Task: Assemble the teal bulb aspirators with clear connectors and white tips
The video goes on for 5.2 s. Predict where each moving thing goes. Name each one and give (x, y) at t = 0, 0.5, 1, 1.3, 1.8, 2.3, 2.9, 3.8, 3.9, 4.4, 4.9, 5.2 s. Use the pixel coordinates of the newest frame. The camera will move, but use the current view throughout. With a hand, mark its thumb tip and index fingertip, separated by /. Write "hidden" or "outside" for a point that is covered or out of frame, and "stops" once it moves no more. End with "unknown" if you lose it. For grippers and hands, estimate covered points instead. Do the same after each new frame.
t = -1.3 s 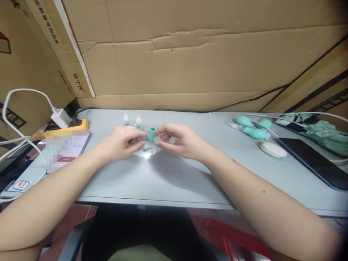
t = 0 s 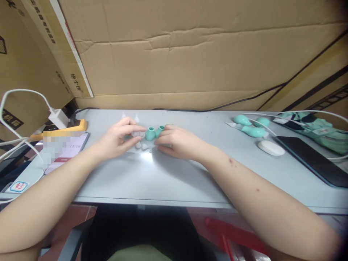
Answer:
clear connector tube: (137, 136) (140, 137) (143, 139) (144, 138) (146, 135) (146, 135) (147, 136) (147, 143) (147, 144) (144, 144) stops
left hand: (140, 138)/(147, 131) (143, 140)/(147, 132) (148, 142)/(149, 128) (147, 141)/(149, 126) (149, 139)/(147, 134) (150, 141)/(149, 135) (148, 141)/(150, 138) (153, 147)/(158, 139) (152, 148)/(156, 142) (150, 149)/(150, 148) (148, 152)/(151, 149) (147, 151)/(149, 150)

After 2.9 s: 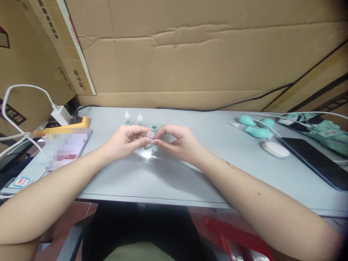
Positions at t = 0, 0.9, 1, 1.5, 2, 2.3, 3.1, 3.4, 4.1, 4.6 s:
teal bulb: (154, 129) (154, 129) (154, 129) (154, 129) (154, 129) (154, 129) (154, 129) (154, 129) (145, 136) (140, 133)
clear connector tube: (150, 135) (150, 142) (150, 143) (148, 143) (147, 144) (147, 145) (150, 128) (152, 126) (156, 128) (161, 124)
left hand: (152, 139)/(154, 136) (156, 146)/(161, 138) (155, 147)/(159, 141) (153, 148)/(153, 147) (152, 151)/(154, 148) (150, 150)/(152, 149) (148, 145)/(148, 149) (146, 137)/(145, 135) (151, 141)/(149, 139) (143, 138)/(144, 137)
right hand: (151, 140)/(156, 141) (154, 143)/(151, 140) (154, 144)/(151, 141) (153, 145)/(152, 145) (152, 147)/(153, 148) (151, 147)/(154, 148) (153, 128)/(148, 127) (154, 127)/(149, 125) (152, 131)/(150, 128) (156, 126)/(158, 124)

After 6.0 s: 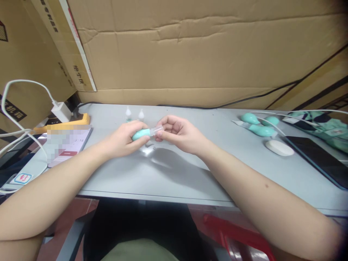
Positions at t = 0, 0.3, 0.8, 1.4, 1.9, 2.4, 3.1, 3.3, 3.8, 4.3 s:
teal bulb: (141, 134) (141, 134) (142, 134) (142, 134) (142, 134) (140, 133) (133, 129) (133, 128) (133, 129) (135, 132)
clear connector tube: (156, 131) (156, 131) (156, 132) (155, 132) (156, 131) (153, 131) (146, 124) (145, 124) (144, 124) (147, 128)
left hand: (150, 137)/(148, 138) (149, 137)/(147, 137) (149, 137)/(145, 139) (149, 137)/(145, 138) (150, 136)/(146, 137) (148, 136)/(143, 135) (143, 129)/(142, 126) (144, 130)/(142, 128) (143, 130)/(141, 129) (147, 132)/(147, 133)
right hand: (153, 134)/(157, 130) (153, 135)/(153, 132) (152, 134)/(151, 132) (151, 135)/(150, 134) (149, 134)/(149, 131) (147, 136)/(147, 133) (145, 142)/(138, 141) (148, 137)/(142, 140) (155, 129)/(157, 127) (158, 126)/(161, 123)

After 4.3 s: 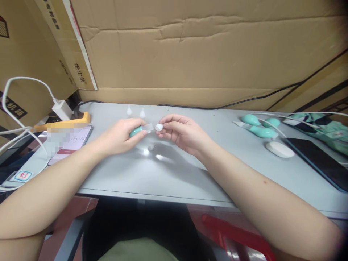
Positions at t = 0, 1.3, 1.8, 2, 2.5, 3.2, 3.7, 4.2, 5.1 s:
teal bulb: (136, 131) (138, 134) (138, 134) (138, 134) (139, 136) (139, 137) (141, 138) (145, 135) (152, 129)
clear connector tube: (148, 128) (148, 132) (148, 132) (148, 132) (149, 135) (149, 136) (149, 137) (150, 137) (155, 120)
white pointed tip: (159, 128) (155, 131) (155, 131) (156, 131) (155, 135) (155, 136) (155, 137) (156, 127) (156, 113)
left hand: (148, 132)/(148, 132) (151, 138)/(153, 131) (150, 136)/(152, 130) (150, 135)/(151, 132) (151, 139)/(152, 138) (150, 139)/(148, 139) (152, 140)/(145, 139) (153, 138)/(146, 136) (148, 140)/(150, 137)
right hand: (159, 126)/(162, 123) (157, 133)/(151, 130) (155, 134)/(151, 130) (154, 134)/(152, 130) (155, 139)/(153, 136) (155, 140)/(154, 139) (155, 140)/(157, 143) unknown

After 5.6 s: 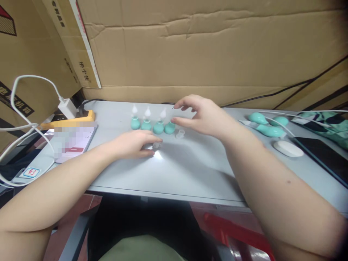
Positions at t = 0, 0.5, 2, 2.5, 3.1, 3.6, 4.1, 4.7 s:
white pointed tip: (156, 145) (154, 145) (151, 146) (150, 146) (155, 138) (156, 135) (156, 136) (157, 140)
left hand: (152, 151)/(161, 145) (151, 148)/(157, 145) (150, 150)/(152, 149) (150, 149)/(149, 148) (160, 143)/(157, 138) (156, 139)/(157, 136) (156, 140)/(154, 140) (156, 140)/(157, 144)
right hand: (171, 120)/(175, 112) (174, 136)/(173, 140) (177, 134)/(180, 143) (176, 136)/(178, 143) (159, 138)/(158, 140) (155, 137)/(158, 135) (157, 138)/(159, 136) (157, 144)/(162, 138)

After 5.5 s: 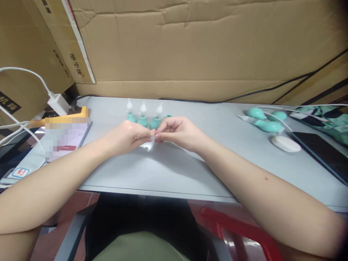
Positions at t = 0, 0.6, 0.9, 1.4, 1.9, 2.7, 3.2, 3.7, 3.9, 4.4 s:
white pointed tip: (153, 138) (146, 133) (145, 140) (142, 139) (144, 140) (149, 144) stops
clear connector tube: hidden (177, 131) (177, 131) (175, 130) (152, 132) (149, 128) (151, 128) (152, 128) (152, 129) (152, 131)
left hand: (151, 137)/(150, 144) (148, 136)/(148, 137) (145, 142)/(146, 142) (144, 142)/(149, 134) (152, 136)/(158, 126) (153, 129)/(153, 122) (156, 128)/(155, 122) (156, 129)/(155, 123) (155, 130)/(155, 122) (157, 130)/(158, 121)
right hand: (150, 142)/(158, 136) (173, 120)/(175, 125) (176, 124)/(176, 126) (174, 129)/(174, 128) (153, 135)/(153, 128) (154, 134)/(155, 133) (153, 129)/(154, 129) (151, 131)/(154, 130) (151, 132)/(155, 130) (151, 133)/(159, 128)

